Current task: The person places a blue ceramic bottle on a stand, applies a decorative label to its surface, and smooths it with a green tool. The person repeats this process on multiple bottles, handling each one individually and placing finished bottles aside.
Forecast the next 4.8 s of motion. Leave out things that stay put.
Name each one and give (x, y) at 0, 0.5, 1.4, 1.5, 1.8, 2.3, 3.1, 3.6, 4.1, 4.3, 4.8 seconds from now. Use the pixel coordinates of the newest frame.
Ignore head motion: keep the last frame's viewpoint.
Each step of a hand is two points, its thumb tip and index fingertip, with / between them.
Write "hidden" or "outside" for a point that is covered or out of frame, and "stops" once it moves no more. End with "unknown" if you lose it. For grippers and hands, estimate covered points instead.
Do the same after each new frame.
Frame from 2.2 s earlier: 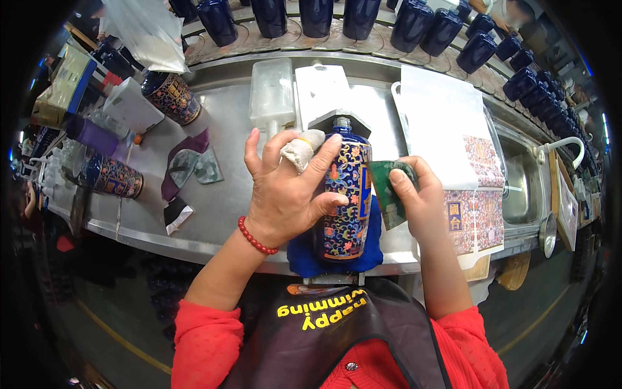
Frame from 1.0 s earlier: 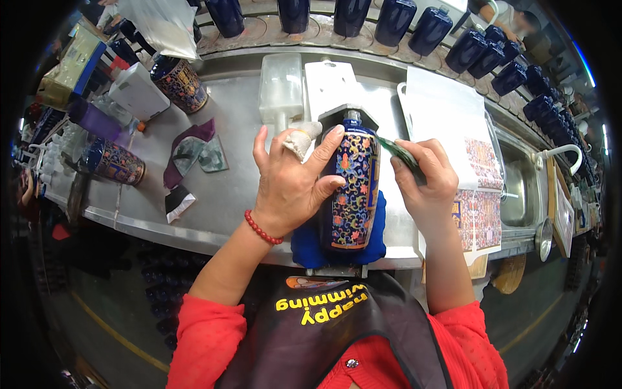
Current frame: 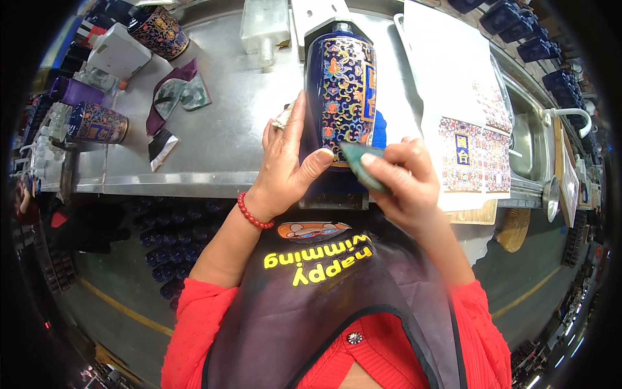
green scraper tool: (363, 163) (366, 199) (392, 162) (393, 159) (361, 181) (389, 143) (390, 129) (386, 125) (385, 127) (384, 128) (383, 95)
left hand: (336, 158)/(299, 94) (343, 179)/(300, 100) (341, 167)/(296, 98) (341, 165)/(296, 98) (334, 162)/(294, 101) (342, 177)/(332, 116) (355, 181)/(343, 115) (370, 181)/(332, 81) (369, 149)/(329, 59) (373, 133)/(337, 50) (340, 180)/(303, 98)
right hand: (372, 181)/(368, 161) (377, 206)/(371, 192) (389, 159)/(393, 152) (386, 158)/(393, 149) (374, 192)/(369, 182) (394, 131)/(391, 124) (394, 120)/(397, 87) (393, 117)/(391, 87) (392, 118)/(389, 91) (391, 119)/(389, 91) (388, 78)/(386, 62)

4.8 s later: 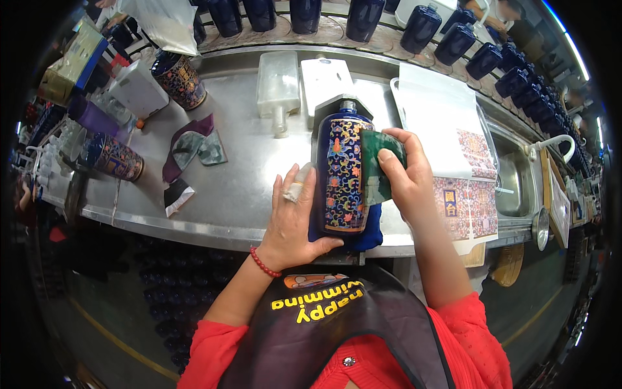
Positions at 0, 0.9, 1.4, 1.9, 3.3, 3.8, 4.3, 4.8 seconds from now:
green scraper tool: (380, 165) (385, 181) (359, 182) (365, 206) (363, 249) (353, 219) (360, 142) hidden
left hand: (342, 238)/(313, 168) (349, 229)/(317, 167) (355, 227)/(318, 167) (343, 227)/(320, 166) (336, 256)/(323, 197) (331, 197)/(341, 155) (329, 235)/(302, 180) (331, 226)/(326, 175)
right hand: (384, 151)/(383, 135) (386, 166)/(385, 141) (365, 167)/(364, 139) (368, 197)/(369, 173) (367, 251)/(366, 240) (366, 222)/(366, 213) (364, 154)/(369, 144) (485, 163)/(479, 150)

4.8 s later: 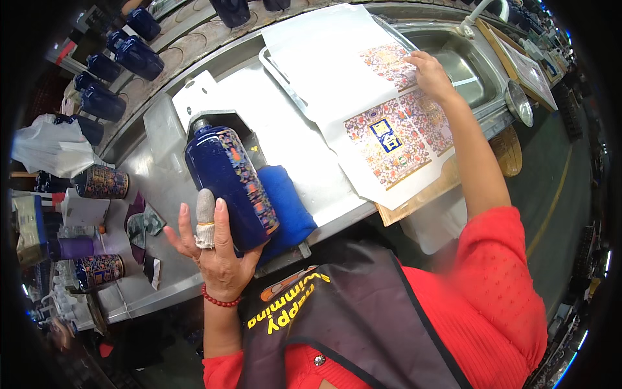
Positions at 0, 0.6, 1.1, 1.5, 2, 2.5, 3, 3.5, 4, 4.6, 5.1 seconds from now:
green scraper tool: hidden hidden hidden hidden hidden hidden hidden (220, 79) hidden hidden (310, 181)
floral decal label with gold characters: (391, 66) (391, 66) (391, 66) (388, 50) (393, 42) (441, 69) (374, 26) (163, 319) (197, 330) (249, 291) (241, 287)
left hand: (262, 235)/(213, 203) (260, 245)/(203, 220) (257, 245)/(199, 222) (260, 249)/(200, 223) (264, 244)/(204, 219) (271, 235)/(210, 209) (275, 236)/(212, 204) (252, 244)/(202, 147) (250, 254)/(226, 207) (233, 259)/(215, 257) (206, 236)/(193, 234)
right hand: (413, 68)/(398, 59) (449, 60)/(447, 54) (410, 46)/(387, 39) (392, 33)/(394, 27) (405, 24)/(410, 22) (455, 72)/(460, 72) (404, 14)/(411, 13) (231, 166)/(237, 146) (251, 207)/(246, 200) (289, 228)/(316, 208) (260, 216)/(294, 202)

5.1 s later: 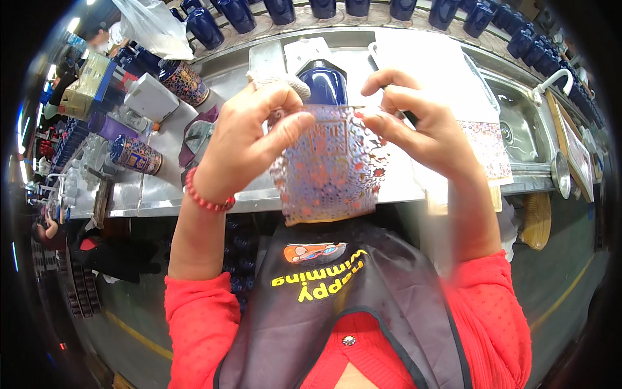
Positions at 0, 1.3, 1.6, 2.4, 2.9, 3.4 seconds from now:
blue ceramic bottle: (326, 122) (326, 122) (334, 128) (337, 124) (340, 123) (343, 123)
green scraper tool: (409, 116) (378, 127) hidden hidden hidden hidden
floral decal label with gold characters: (328, 163) (330, 129) (338, 126) (345, 115) stops
left hand: (307, 125)/(292, 122) (289, 103)/(279, 90) (326, 183)/(293, 142) (327, 156)/(310, 114) (328, 124)/(306, 88) (334, 115)/(302, 81)
right hand: (363, 124)/(388, 131) (356, 99)/(358, 112) (360, 103)/(369, 111) (394, 94)/(390, 100) (392, 95)/(389, 102) (388, 92)/(380, 92)

